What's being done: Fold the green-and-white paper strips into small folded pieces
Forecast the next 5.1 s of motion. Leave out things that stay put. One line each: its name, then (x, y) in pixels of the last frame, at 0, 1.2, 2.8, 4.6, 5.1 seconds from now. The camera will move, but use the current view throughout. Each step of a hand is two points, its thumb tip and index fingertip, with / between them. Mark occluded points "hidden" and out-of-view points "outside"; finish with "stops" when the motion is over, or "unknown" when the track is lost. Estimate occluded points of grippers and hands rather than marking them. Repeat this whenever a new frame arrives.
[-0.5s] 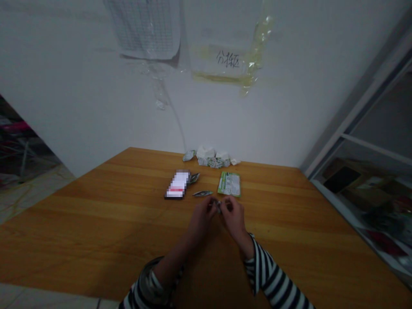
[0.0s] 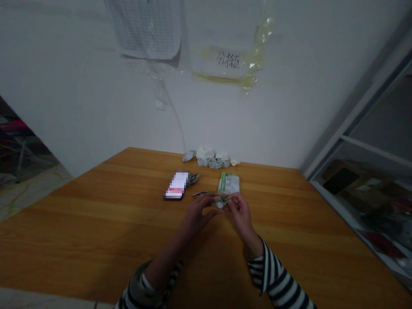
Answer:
folded green-and-white paper boat: (221, 202) (217, 208) (215, 212) hidden (185, 197)
green-and-white printed paper sheet: (229, 184) (229, 184) (229, 184) (228, 179) (210, 195)
left hand: (217, 211)/(217, 203) (216, 210)/(216, 213) unknown
right hand: (229, 200)/(229, 201) (221, 212)/(220, 208) (224, 206)/(219, 198) (239, 192)/(235, 190) (218, 208)/(213, 203)

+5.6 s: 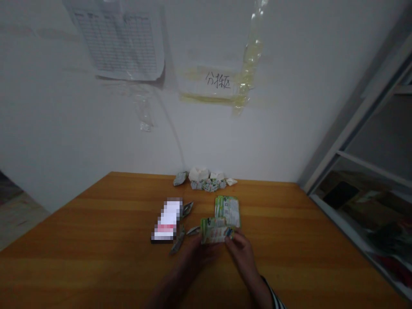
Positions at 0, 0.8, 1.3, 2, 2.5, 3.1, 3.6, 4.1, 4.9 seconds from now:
green-and-white printed paper sheet: (217, 231) (214, 237) (214, 238) (214, 237) (214, 238) (216, 244) (216, 262) (211, 252) (216, 245)
left hand: (205, 232)/(216, 233) (203, 238)/(206, 231) (204, 237)/(208, 234) (204, 237)/(207, 236) unknown
right hand: (225, 239)/(222, 241) (222, 242)/(218, 245) (220, 243)/(217, 245) (221, 241)/(217, 241) (220, 243)/(216, 242) (226, 237)/(221, 242) (220, 249)/(221, 261) (217, 244)/(216, 257) (228, 236)/(227, 223)

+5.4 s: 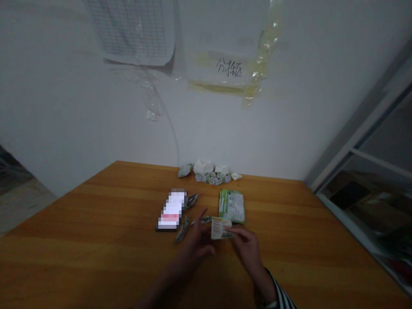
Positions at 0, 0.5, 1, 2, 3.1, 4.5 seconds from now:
green-and-white printed paper sheet: (221, 228) (219, 228) (221, 228) (219, 232) (223, 245) (222, 246)
left hand: (217, 248)/(213, 213) (208, 237)/(214, 230) (216, 231)/(211, 239) (213, 229)/(214, 227) (218, 237)/(213, 241) (217, 239)/(213, 242)
right hand: (230, 234)/(226, 231) (227, 236)/(225, 239) (227, 234)/(230, 244) (225, 237)/(230, 246) (225, 236)/(221, 247) (229, 242)/(226, 253)

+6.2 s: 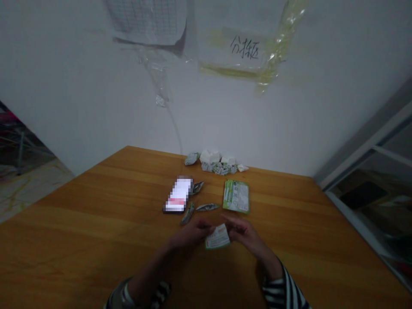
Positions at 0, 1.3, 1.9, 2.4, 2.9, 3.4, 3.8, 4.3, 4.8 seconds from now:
green-and-white printed paper sheet: (218, 238) (220, 231) (221, 228) (219, 229) (220, 230) (221, 232) (222, 233) (221, 235) (222, 230)
right hand: (227, 235)/(220, 216) (223, 228)/(224, 234) (225, 224)/(223, 231) (226, 225)/(221, 231) (226, 224)/(224, 235) (226, 226)/(223, 239) (225, 226)/(227, 241) (224, 225)/(224, 238) (222, 223)/(220, 233)

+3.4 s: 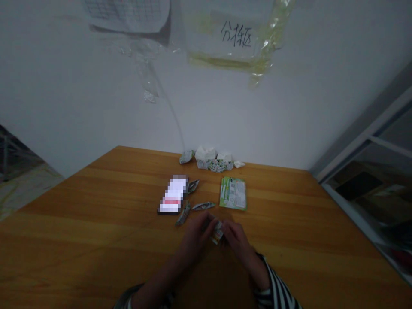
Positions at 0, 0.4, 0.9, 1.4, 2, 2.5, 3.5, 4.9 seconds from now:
green-and-white printed paper sheet: (218, 232) (218, 232) (218, 235) (219, 229) (218, 221) (217, 216) (223, 220) (220, 232)
left hand: (216, 221)/(215, 228) (216, 220)/(216, 219) (216, 222)/(219, 225) (213, 222)/(214, 225) (210, 215)/(211, 218) (212, 214)/(216, 214) (216, 218)/(219, 218) unknown
right hand: (223, 225)/(220, 238) (222, 225)/(224, 240) (220, 224)/(221, 237) (218, 222)/(217, 232) (212, 227)/(214, 221) (222, 225)/(214, 219) (225, 219)/(224, 226) (221, 222)/(220, 208)

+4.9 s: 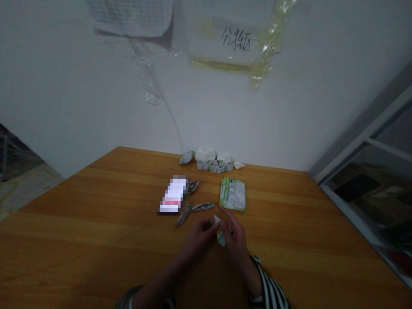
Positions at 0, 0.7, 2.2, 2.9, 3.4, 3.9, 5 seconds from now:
green-and-white printed paper sheet: (220, 232) (215, 225) (220, 218) (219, 221) (220, 227) (216, 230) (223, 224)
right hand: (221, 222)/(220, 208) (221, 228)/(217, 226) (222, 220)/(225, 213) (222, 220)/(223, 224) (223, 223)/(221, 222) (220, 224)/(218, 225) (224, 221)/(222, 212)

